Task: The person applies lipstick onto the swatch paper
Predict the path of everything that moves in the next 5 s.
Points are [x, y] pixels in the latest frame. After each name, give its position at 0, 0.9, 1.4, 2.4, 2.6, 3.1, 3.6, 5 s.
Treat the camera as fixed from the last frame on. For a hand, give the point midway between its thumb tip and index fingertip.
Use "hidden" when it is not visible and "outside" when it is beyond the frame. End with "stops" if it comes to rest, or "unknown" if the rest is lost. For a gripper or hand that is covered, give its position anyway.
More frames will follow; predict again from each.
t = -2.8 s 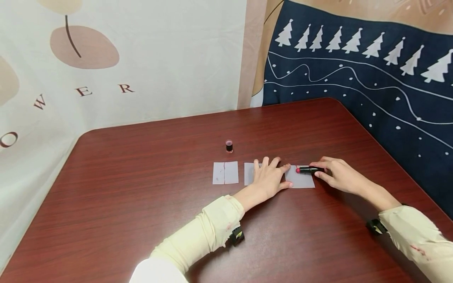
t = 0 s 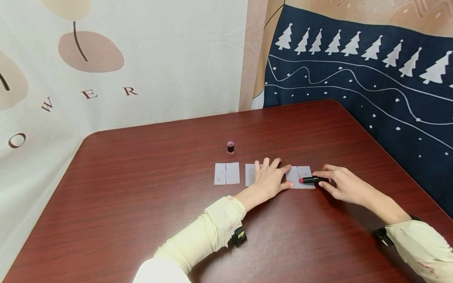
black lipstick tube: [313, 180] [313, 184] [314, 185] [314, 188] [316, 186] [326, 174] [319, 167] [291, 157]
white swatch paper: [300, 177] [300, 177] [300, 177] [300, 177] [300, 177] [297, 174] [294, 171] [291, 172]
left hand: [288, 175] [287, 175] [287, 176] [288, 175] [288, 175] [284, 173] [280, 161] [287, 149]
right hand: [310, 180] [311, 184] [311, 185] [312, 188] [314, 185] [322, 177] [314, 171] [286, 161]

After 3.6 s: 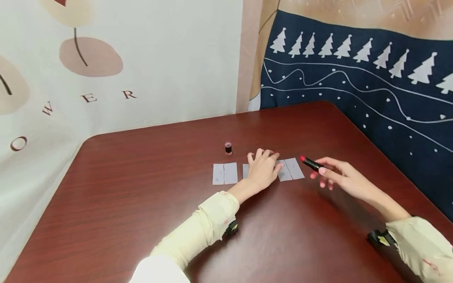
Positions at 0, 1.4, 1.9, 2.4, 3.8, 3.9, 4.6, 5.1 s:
black lipstick tube: [314, 165] [286, 156] [282, 155] [278, 155] [274, 143] [273, 144] [283, 148] [284, 145]
left hand: [276, 160] [282, 148] [278, 149] [271, 148] [217, 143] [212, 142] [223, 145] [217, 149]
right hand: [309, 169] [282, 160] [280, 163] [278, 161] [274, 148] [274, 148] [283, 150] [284, 147]

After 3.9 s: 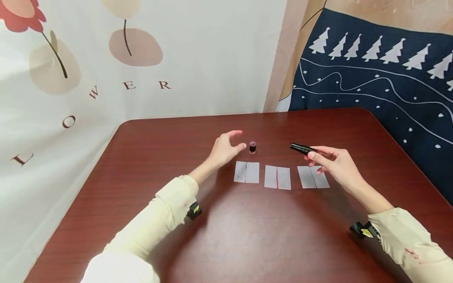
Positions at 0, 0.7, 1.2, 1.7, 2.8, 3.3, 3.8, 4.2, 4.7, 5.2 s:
black lipstick tube: [302, 149] [312, 154] [314, 151] [306, 154] [288, 162] [288, 165] [289, 166] [288, 166] stops
lipstick cap with clear pink top: [253, 147] [252, 144] [248, 144] [255, 162] [271, 165] [275, 167] stops
left hand: [239, 140] [248, 144] [243, 147] [248, 166] [264, 168] [268, 169] [270, 169] [270, 169] stops
right hand: [303, 153] [312, 156] [314, 153] [307, 154] [289, 162] [285, 164] [285, 166] stops

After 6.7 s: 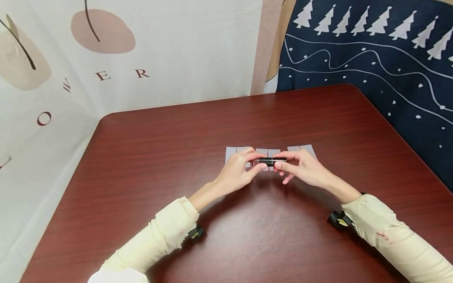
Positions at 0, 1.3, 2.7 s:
black lipstick tube: [277, 161] [272, 157] [264, 137]
lipstick cap with clear pink top: [262, 161] [278, 147] [266, 129]
left hand: [261, 164] [233, 157] [216, 169]
right hand: [267, 165] [266, 159] [258, 135]

